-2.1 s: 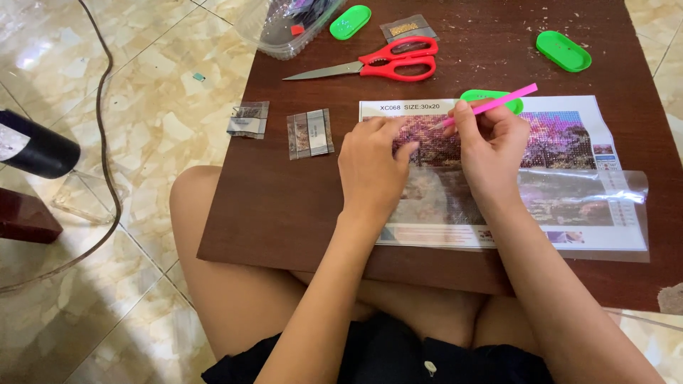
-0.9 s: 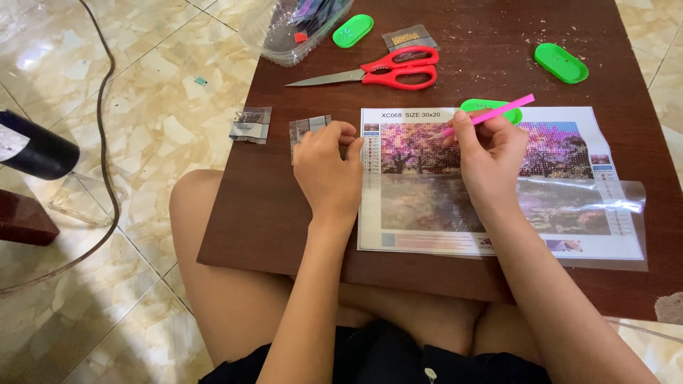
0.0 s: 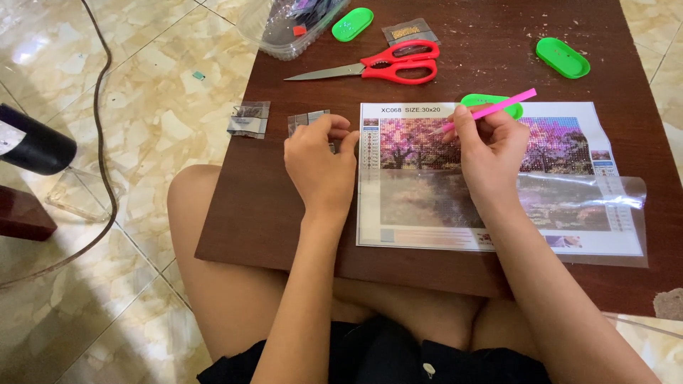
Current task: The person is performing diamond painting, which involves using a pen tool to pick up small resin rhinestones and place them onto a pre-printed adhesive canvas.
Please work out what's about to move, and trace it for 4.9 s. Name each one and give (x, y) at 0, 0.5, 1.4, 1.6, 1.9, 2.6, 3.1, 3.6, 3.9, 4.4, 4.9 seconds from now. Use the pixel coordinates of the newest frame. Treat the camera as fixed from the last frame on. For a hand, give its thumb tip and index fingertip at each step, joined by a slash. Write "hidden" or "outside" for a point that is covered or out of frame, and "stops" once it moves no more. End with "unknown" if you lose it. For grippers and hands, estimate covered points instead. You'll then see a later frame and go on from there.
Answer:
pink diamond painting pen: (487, 111) (487, 111) (489, 112) (490, 111) (489, 111) (486, 112) (486, 112) (487, 112) (491, 111) (561, 101) (561, 81)
left hand: (354, 136)/(347, 132) (393, 136)/(375, 145) (407, 166)/(400, 137) (412, 158)/(398, 125) (419, 145)/(399, 122) (420, 152)/(401, 127) (421, 152)/(401, 125) (420, 153)/(401, 125) (421, 152)/(403, 125) (449, 160)/(402, 122) (445, 159)/(404, 123)
right hand: (458, 106)/(448, 119) (457, 106)/(446, 120) (460, 107)/(450, 118) (460, 106)/(450, 117) (460, 106)/(450, 118) (457, 107)/(447, 118) (458, 108)/(448, 119) (457, 107)/(447, 118) (463, 106)/(452, 115) (535, 90)/(515, 108) (540, 76)/(530, 101)

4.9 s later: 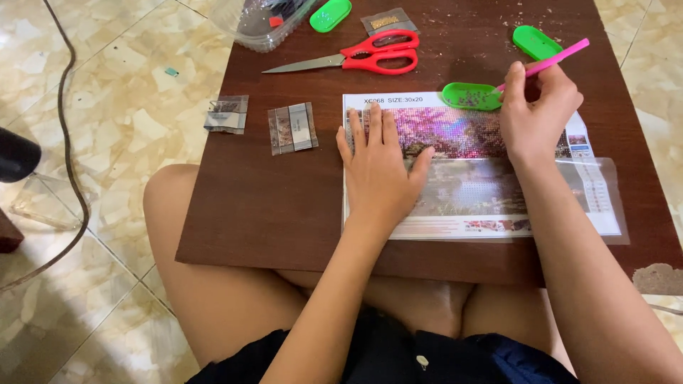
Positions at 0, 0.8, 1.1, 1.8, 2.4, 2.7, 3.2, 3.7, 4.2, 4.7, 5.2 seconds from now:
pink diamond painting pen: (540, 66) (528, 68) (526, 73) (485, 85) (448, 100) (443, 102) (434, 106) (488, 95) (517, 71) (511, 72) (517, 93)
left hand: (430, 147)/(387, 113) (428, 148)/(386, 113) (419, 142)/(362, 109) (391, 157)/(370, 132) (398, 152)/(395, 129) (399, 147)/(395, 132) (400, 148)/(395, 133) (403, 145)/(402, 134) (423, 148)/(410, 120) stops
right hand: (519, 61)/(510, 87) (506, 65)/(502, 87) (501, 65)/(490, 83) (459, 76)/(448, 90) (422, 99)/(419, 110) (419, 103)/(419, 111) (412, 107)/(413, 114) (463, 86)/(450, 100) (495, 65)/(488, 87) (490, 68)/(486, 87) (491, 84)/(481, 99)

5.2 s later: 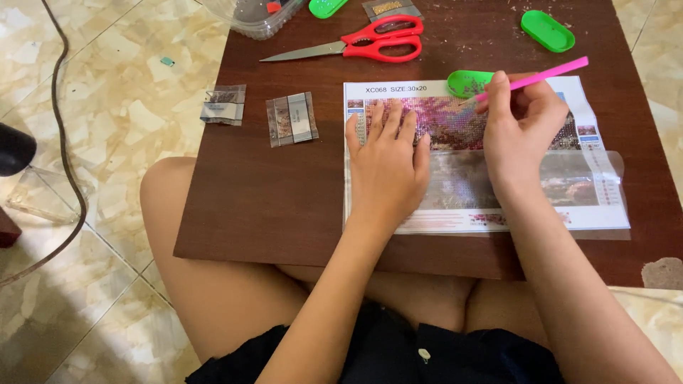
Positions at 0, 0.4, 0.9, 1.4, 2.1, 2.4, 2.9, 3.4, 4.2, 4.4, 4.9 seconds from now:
pink diamond painting pen: (527, 81) (533, 89) (522, 88) (499, 88) (495, 90) (498, 90) (510, 87) (479, 95) stops
left hand: (424, 138)/(412, 114) (397, 139)/(373, 95) (422, 141)/(418, 108) (433, 147)/(432, 119) (434, 148)/(424, 117) (434, 148)/(416, 112) (434, 148)/(420, 125) stops
right hand: (500, 72)/(488, 88) (512, 75)/(498, 102) (496, 77)/(486, 101) (471, 85)/(467, 106) (472, 87)/(464, 97) (469, 87)/(467, 108) (481, 83)/(471, 103) (449, 96)/(448, 108) (447, 96)/(448, 108) (447, 97)/(448, 108) (446, 97)/(442, 104)

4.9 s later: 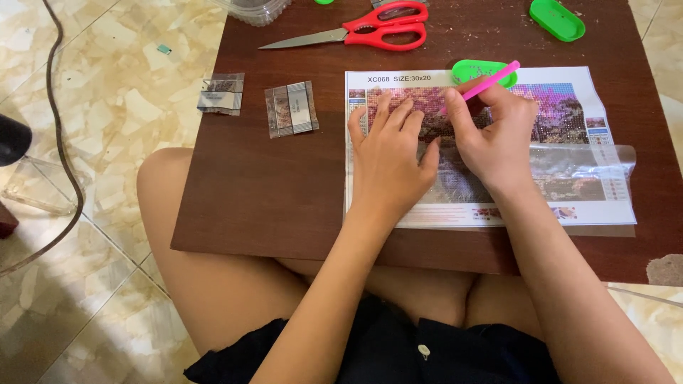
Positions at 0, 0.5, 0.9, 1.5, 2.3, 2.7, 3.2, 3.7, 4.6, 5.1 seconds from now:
pink diamond painting pen: (480, 87) (478, 89) (478, 88) (553, 77) (531, 43) (527, 45) (539, 44) (495, 76) (441, 89) (430, 93)
left hand: (434, 141)/(421, 116) (434, 141)/(421, 116) (436, 141)/(420, 117) (437, 140)/(422, 117) (437, 138)/(433, 109) (436, 139)/(433, 110) (435, 138)/(394, 95) (429, 139)/(375, 105) (405, 151)/(379, 114) (403, 150)/(380, 113)
right hand: (451, 88)/(447, 95) (451, 90)/(447, 97) (449, 88)/(446, 98) (527, 62)/(513, 91) (505, 38)/(498, 59) (501, 42)/(497, 64) (509, 38)/(500, 56) (462, 71)/(453, 84) (411, 92)/(411, 106) (403, 99)/(405, 106)

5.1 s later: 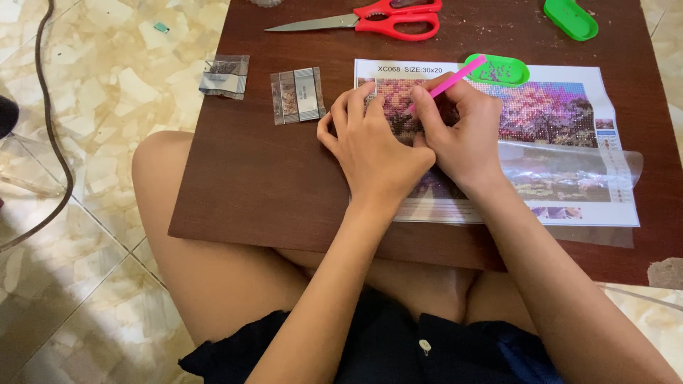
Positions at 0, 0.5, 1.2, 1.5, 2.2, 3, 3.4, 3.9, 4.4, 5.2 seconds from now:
pink diamond painting pen: (445, 85) (452, 84) (452, 85) (487, 76) (553, 41) (549, 44) (467, 71) (450, 80) (453, 79) (546, 39)
left hand: (414, 143)/(391, 104) (414, 143)/(391, 105) (415, 145)/(389, 101) (422, 140)/(399, 97) (433, 120)/(406, 128) (430, 125)/(397, 114) (417, 138)/(399, 116) (411, 140)/(398, 107) (411, 144)/(400, 110) (421, 141)/(408, 128)
right hand: (417, 90)/(418, 97) (421, 88)/(421, 98) (421, 88)/(421, 97) (456, 71)/(439, 94) (527, 33)/(516, 50) (523, 34)/(514, 49) (435, 76)/(433, 89) (421, 87)/(421, 96) (424, 84)/(419, 97) (519, 32)/(506, 56)

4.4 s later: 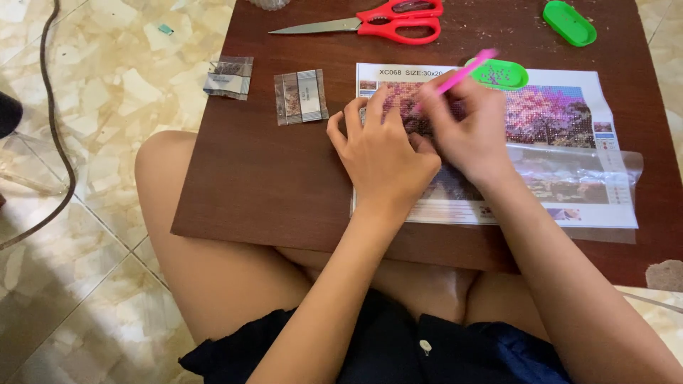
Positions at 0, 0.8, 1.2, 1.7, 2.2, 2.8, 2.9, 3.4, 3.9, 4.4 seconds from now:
pink diamond painting pen: (454, 81) (545, 44) (539, 43) (520, 46) (528, 49) (466, 87) (465, 86) (454, 88) (561, 78) (570, 78)
left hand: (412, 144)/(401, 111) (421, 142)/(409, 129) (422, 139)/(407, 122) (422, 137)/(401, 108) (419, 137)/(397, 112) (415, 139)/(395, 104) (414, 139)/(395, 106) (414, 139)/(398, 107) (418, 135)/(409, 126) (420, 127)/(410, 125)
right hand: (425, 86)/(420, 99) (518, 36)/(506, 60) (512, 36)/(504, 51) (491, 42)/(486, 57) (490, 42)/(483, 60) (435, 91)/(434, 98) (433, 92)/(431, 97) (425, 98)/(427, 105) (541, 62)/(521, 82) (550, 62)/(529, 84)

